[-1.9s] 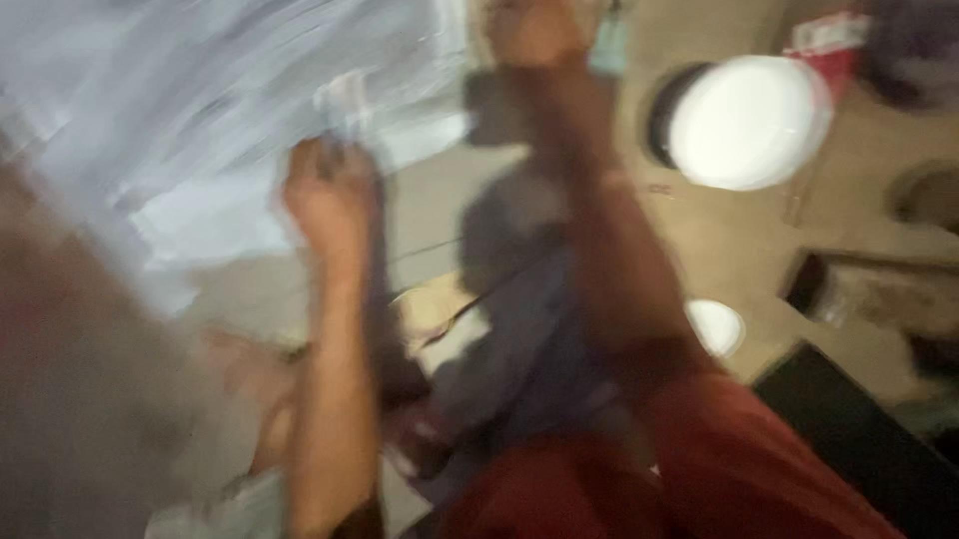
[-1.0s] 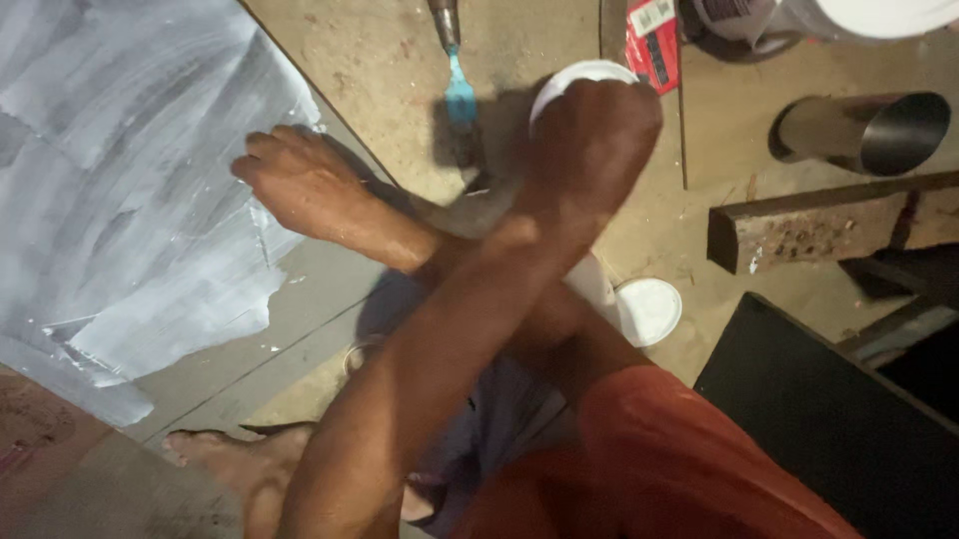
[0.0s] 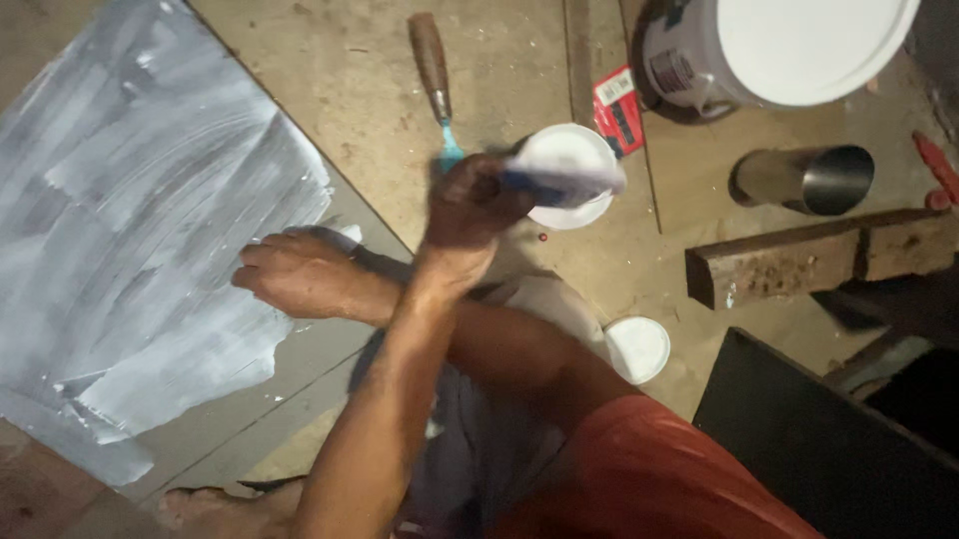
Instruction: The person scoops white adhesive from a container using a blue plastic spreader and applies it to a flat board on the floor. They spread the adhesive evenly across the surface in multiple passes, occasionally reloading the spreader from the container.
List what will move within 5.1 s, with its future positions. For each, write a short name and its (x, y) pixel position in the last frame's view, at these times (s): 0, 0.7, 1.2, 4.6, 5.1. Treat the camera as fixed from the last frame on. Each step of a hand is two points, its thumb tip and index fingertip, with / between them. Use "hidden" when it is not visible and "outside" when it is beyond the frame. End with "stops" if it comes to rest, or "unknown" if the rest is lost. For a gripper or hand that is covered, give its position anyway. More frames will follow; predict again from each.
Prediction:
blue plastic spreader: (557, 181) (488, 193) (464, 166) (85, 512) (137, 508)
left hand: (527, 199)/(512, 168) (473, 186)/(471, 174) (436, 165)/(449, 135) (98, 507)/(80, 517) (112, 512)/(103, 522)
right hand: (248, 292)/(233, 283) (261, 312)/(237, 298) (280, 313)/(267, 303) unknown

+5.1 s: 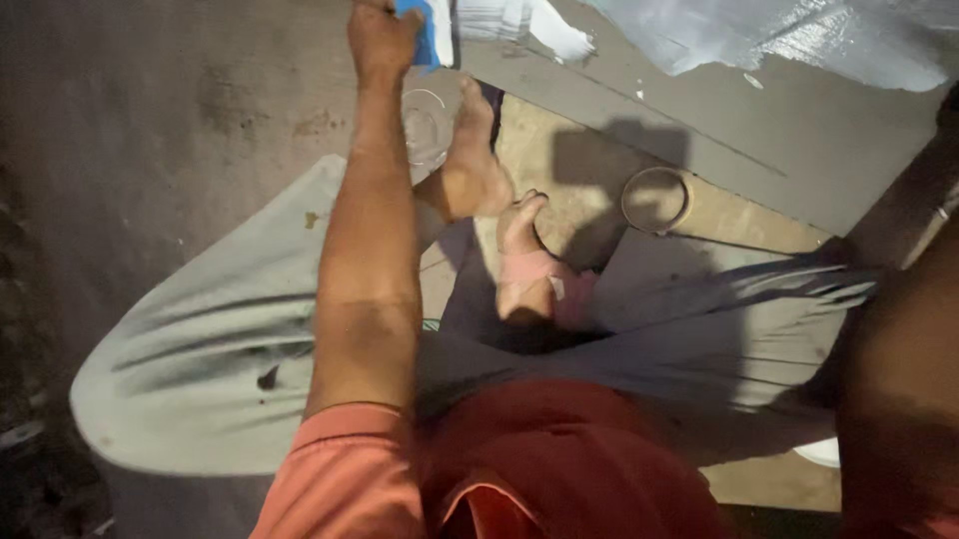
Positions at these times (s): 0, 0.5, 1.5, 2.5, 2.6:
blue plastic spreader: (427, 30) (431, 65) (429, 83) (487, 61) (524, 79)
left hand: (420, 7)/(406, 4) (423, 60)/(411, 58) (421, 80)/(405, 83) (480, 67)/(483, 55) (515, 107)/(519, 103)

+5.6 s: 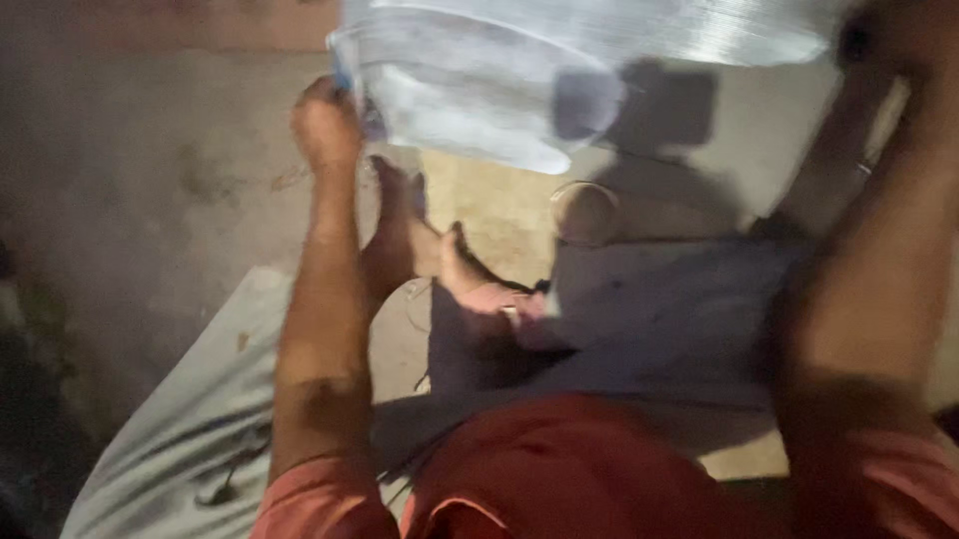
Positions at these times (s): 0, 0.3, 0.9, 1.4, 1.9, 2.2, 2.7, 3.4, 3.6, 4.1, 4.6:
blue plastic spreader: (345, 75) (508, 105) (466, 160) (418, 81) outside (585, 79) outside outside outside outside outside
grey flat board coated with adhesive: (592, 52) (592, 52) outside outside outside outside outside outside outside outside outside
left hand: (352, 86)/(345, 82) (502, 129)/(498, 128) (457, 169)/(462, 165) (407, 99)/(409, 107) outside (571, 75)/(570, 77) outside outside outside outside outside

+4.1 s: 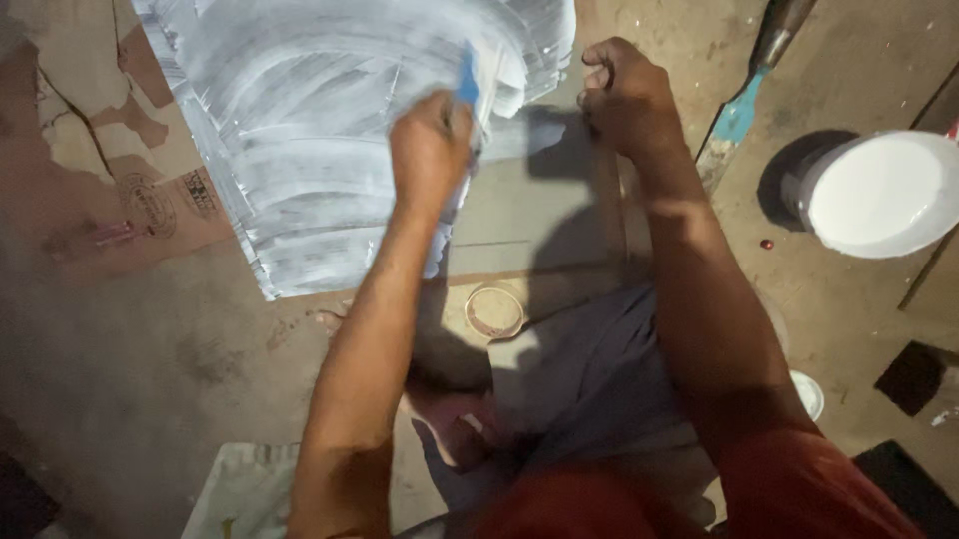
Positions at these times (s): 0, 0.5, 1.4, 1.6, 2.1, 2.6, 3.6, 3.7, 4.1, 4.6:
blue plastic spreader: (474, 90) (523, 34) (551, 27) (590, 10) (546, 41) outside (488, 126) (576, 138) (866, 196) (897, 202)
grey flat board coated with adhesive: (382, 120) (377, 123) (374, 120) (372, 115) (373, 119) (360, 107) (363, 83) (372, 82) (380, 94) (373, 73)
left hand: (463, 109)/(456, 117) (524, 48)/(512, 36) (548, 39)/(546, 32) (581, 2)/outside (516, 77)/(528, 58) outside (479, 164)/(470, 142) (548, 174)/(547, 141) (917, 214)/(923, 214) (812, 178)/(850, 170)
right hand: (586, 81)/(590, 51) (594, 105)/(600, 88) (596, 89)/(603, 85) (603, 102)/(609, 90) (585, 118)/(605, 92) (587, 110)/(611, 82) (569, 94)/(574, 80) (561, 86)/(564, 72) (566, 80)/(569, 66) (557, 86)/(561, 75)

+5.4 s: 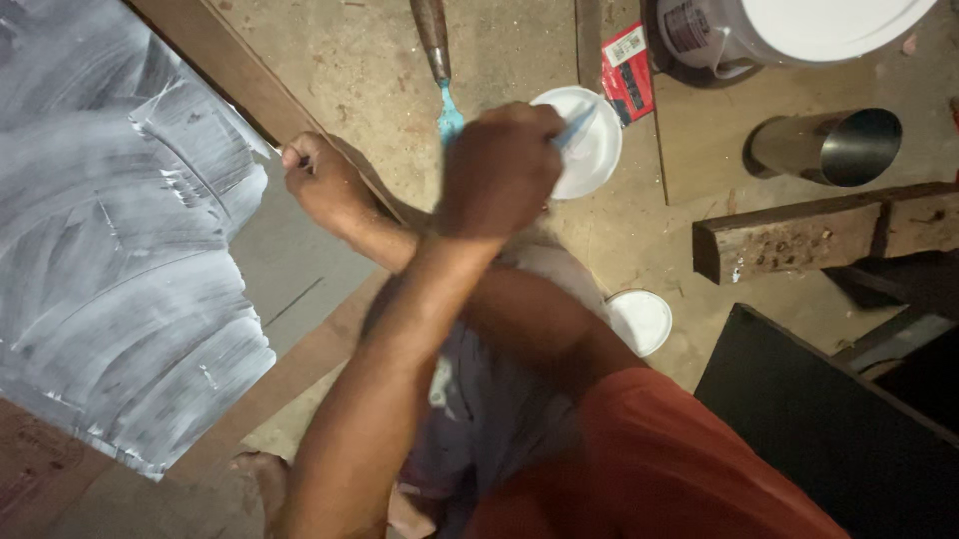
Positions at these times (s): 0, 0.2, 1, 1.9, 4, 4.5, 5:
blue plastic spreader: (569, 129) (560, 150) (550, 125) (265, 291) (214, 273) (294, 360) (232, 387)
grey flat board coated with adhesive: (127, 225) (122, 219) (96, 232) (169, 282) hidden hidden (231, 320)
left hand: (549, 145)/(560, 135) (520, 162)/(522, 144) (546, 140)/(534, 110) (251, 304)/(243, 309) (217, 308)/(218, 301) (273, 387)/(270, 378) (236, 402)/(232, 400)
right hand: (276, 158)/(274, 151) (277, 162)/(274, 155) (340, 134)/(336, 120) (315, 152)/(294, 129) unknown

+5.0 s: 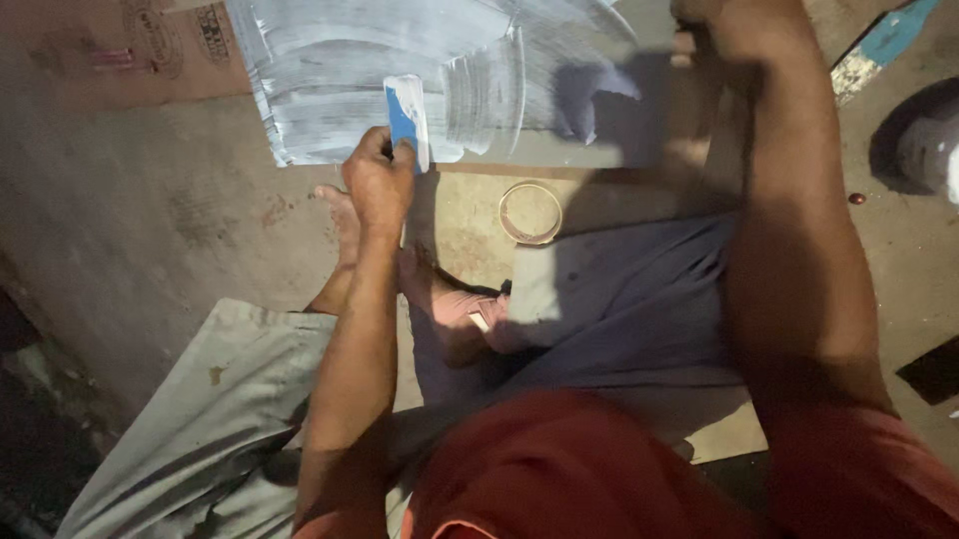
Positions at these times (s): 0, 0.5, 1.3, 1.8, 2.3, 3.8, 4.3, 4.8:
blue plastic spreader: (406, 123) (420, 132) (454, 113) (415, 116) (598, 86) (611, 223) (580, 147) (566, 187)
grey flat board coated with adhesive: (457, 60) (447, 81) (449, 83) (443, 69) (444, 41) (430, 47) (426, 31) (433, 42)
left hand: (401, 139)/(397, 135) (418, 151)/(416, 144) (446, 148)/(444, 140) (414, 127)/(408, 128) (588, 127)/(576, 130) (586, 236)/(587, 235) (536, 171)/(547, 154) (540, 198)/(541, 192)
right hand: (680, 9)/outside (634, 60)/(641, 68) (647, 50)/(624, 12) (664, 29)/(675, 33) (661, 28)/outside (632, 16)/(612, 20) (634, 14)/(600, 2) (633, 15)/(602, 5)

